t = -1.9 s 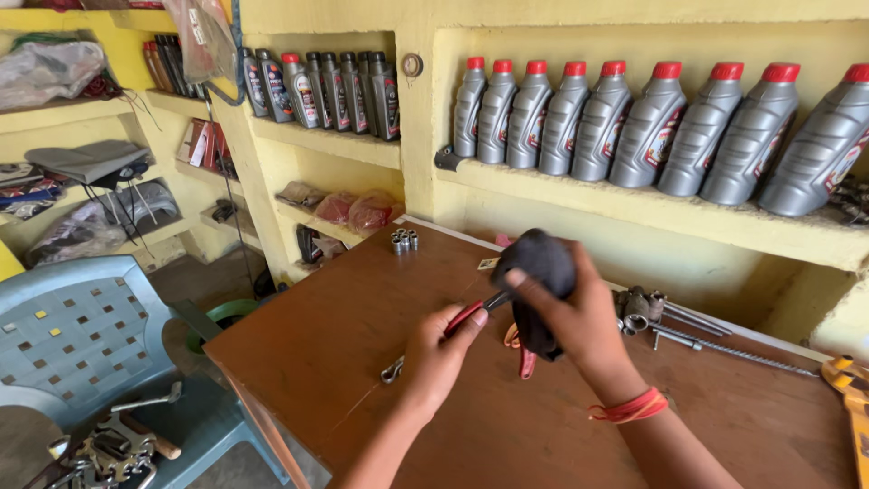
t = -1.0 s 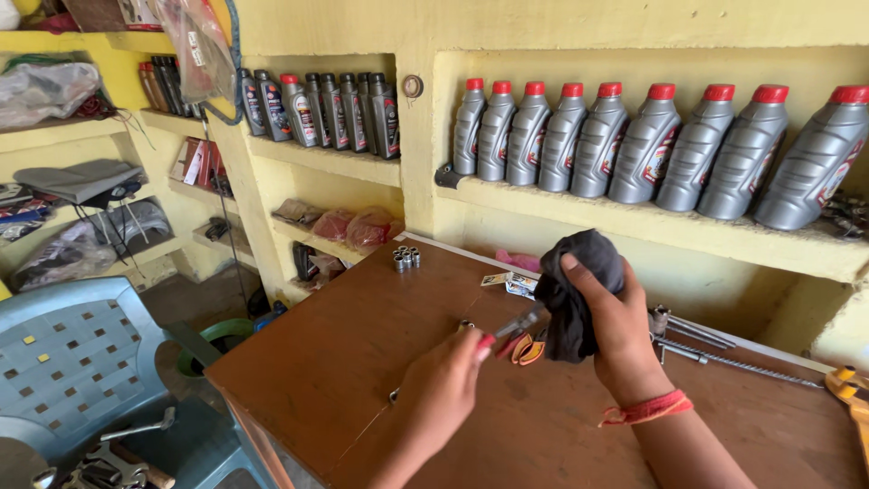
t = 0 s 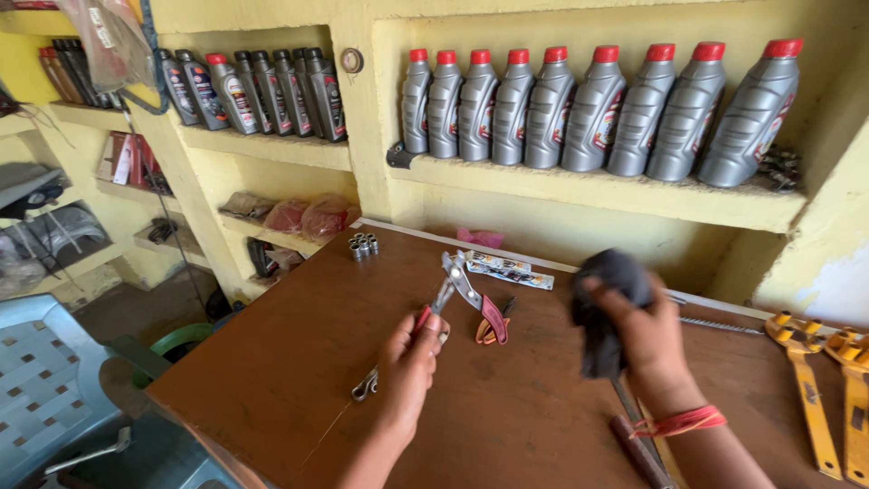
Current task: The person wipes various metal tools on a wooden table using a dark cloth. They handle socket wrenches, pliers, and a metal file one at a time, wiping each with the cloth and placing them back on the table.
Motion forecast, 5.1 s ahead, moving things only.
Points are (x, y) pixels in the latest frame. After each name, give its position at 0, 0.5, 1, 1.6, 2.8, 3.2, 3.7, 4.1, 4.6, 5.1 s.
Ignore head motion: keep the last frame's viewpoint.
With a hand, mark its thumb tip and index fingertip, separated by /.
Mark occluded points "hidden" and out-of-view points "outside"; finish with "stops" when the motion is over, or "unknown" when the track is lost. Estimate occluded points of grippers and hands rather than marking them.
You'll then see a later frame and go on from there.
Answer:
dark cloth: (607, 302) (612, 346) (636, 371) (694, 372) (614, 347) (585, 375) (564, 386) (625, 388) (620, 396) (626, 395)
red-handled pliers: (462, 295) (479, 314) (494, 312) (507, 327) stops
short reddish-brown rod: (639, 454) (639, 454) (639, 454) (639, 454) (561, 310) (524, 336) (503, 328) (496, 312) (498, 318) (500, 324)
left hand: (431, 320)/(443, 332) (500, 320)/(483, 323) (512, 340)/(496, 329) (630, 427)/(582, 422) (565, 282)/(568, 290) (509, 306)/(513, 316) (492, 289)/(494, 299) (505, 316)/(495, 314) (508, 315)/(490, 309) (520, 314)/(492, 302)
right hand: (593, 284)/(602, 273) (594, 328)/(605, 326) (620, 357)/(631, 352) (668, 364)/(688, 358) (595, 330)/(583, 312) (564, 362)/(553, 340) (535, 383)/(541, 351) (613, 369)/(614, 368) (611, 375)/(621, 374) (618, 373)/(622, 374)

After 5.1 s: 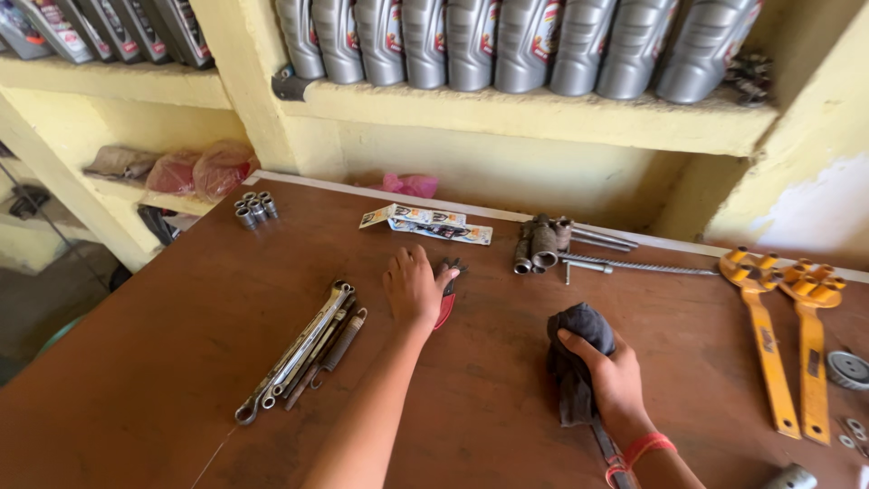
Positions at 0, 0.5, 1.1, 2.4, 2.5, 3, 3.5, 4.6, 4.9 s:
dark cloth: (576, 356) (648, 343) (650, 379) (614, 377) (615, 377) (621, 374) (628, 383) (719, 375) (748, 251)
thin grey hacksaw blade: (603, 444) (603, 444) (603, 444) (603, 444) (603, 444) (615, 473) (619, 479) (598, 436) (575, 361)
left hand: (455, 270)/(421, 261) (592, 386)/(561, 383) (589, 375)/(568, 382) (560, 387)/(537, 324) (560, 387)/(539, 326) (552, 379)/(530, 334) (551, 384)/(523, 335) (634, 426)/(634, 423) (558, 271)/(553, 265)
right hand: (566, 333)/(570, 330) (640, 316)/(636, 325) (632, 365)/(660, 363) (594, 371)/(621, 351) (593, 370)/(618, 350) (597, 366)/(619, 354) (609, 367)/(628, 354) (704, 351)/(698, 348) (765, 218)/(768, 193)

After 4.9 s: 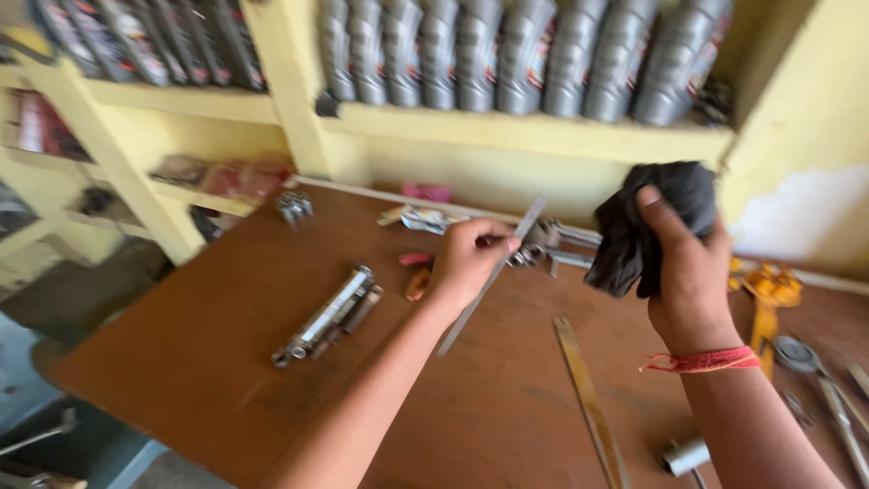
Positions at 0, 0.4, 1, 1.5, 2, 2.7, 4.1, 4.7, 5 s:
dark cloth: (649, 224) (581, 151) (398, 170) (397, 117) (324, 193) (440, 141) (553, 279) (603, 320) (629, 335)
thin grey hacksaw blade: (493, 274) (411, 241) (308, 190) (301, 189) (263, 112) (335, 237) (416, 288) (417, 305) (417, 305)
wide golden saw blade: (591, 405) (591, 405) (591, 405) (591, 405) (591, 405) (591, 405) (591, 405) (591, 405) (597, 362)
left hand: (518, 245)/(516, 241) (448, 244)/(443, 241) (373, 85)/(374, 77) (347, 182)/(359, 191) (331, 248)/(341, 253) (338, 281)/(337, 287) (420, 301)/(409, 300) (569, 354)/(555, 317) (574, 379)/(584, 337)
right hand: (654, 197)/(665, 182) (590, 116)/(603, 105) (379, 132)/(383, 117) (378, 96)/(389, 78) (289, 195)/(324, 160) (416, 128)/(439, 109) (537, 273)/(555, 260) (588, 324)/(610, 309) (611, 338)/(631, 321)

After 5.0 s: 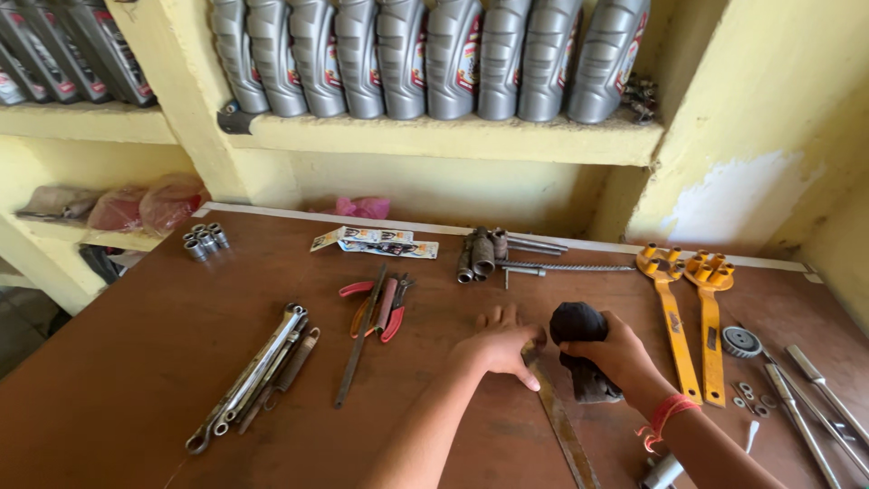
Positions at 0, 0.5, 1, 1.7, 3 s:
dark cloth: (582, 342) (576, 338) (556, 217) (347, 268) (357, 271)
wide golden saw blade: (561, 424) (560, 435) (449, 336) (40, 92) hidden
left hand: (533, 394)/(538, 347) (494, 386)/(495, 361) (381, 252)/(379, 249) (323, 248)/(336, 227) (318, 329)/(310, 322)
right hand: (565, 348)/(582, 326) (560, 336)/(566, 320) (540, 203)/(544, 183) (320, 246)/(346, 218) (318, 256)/(344, 237)

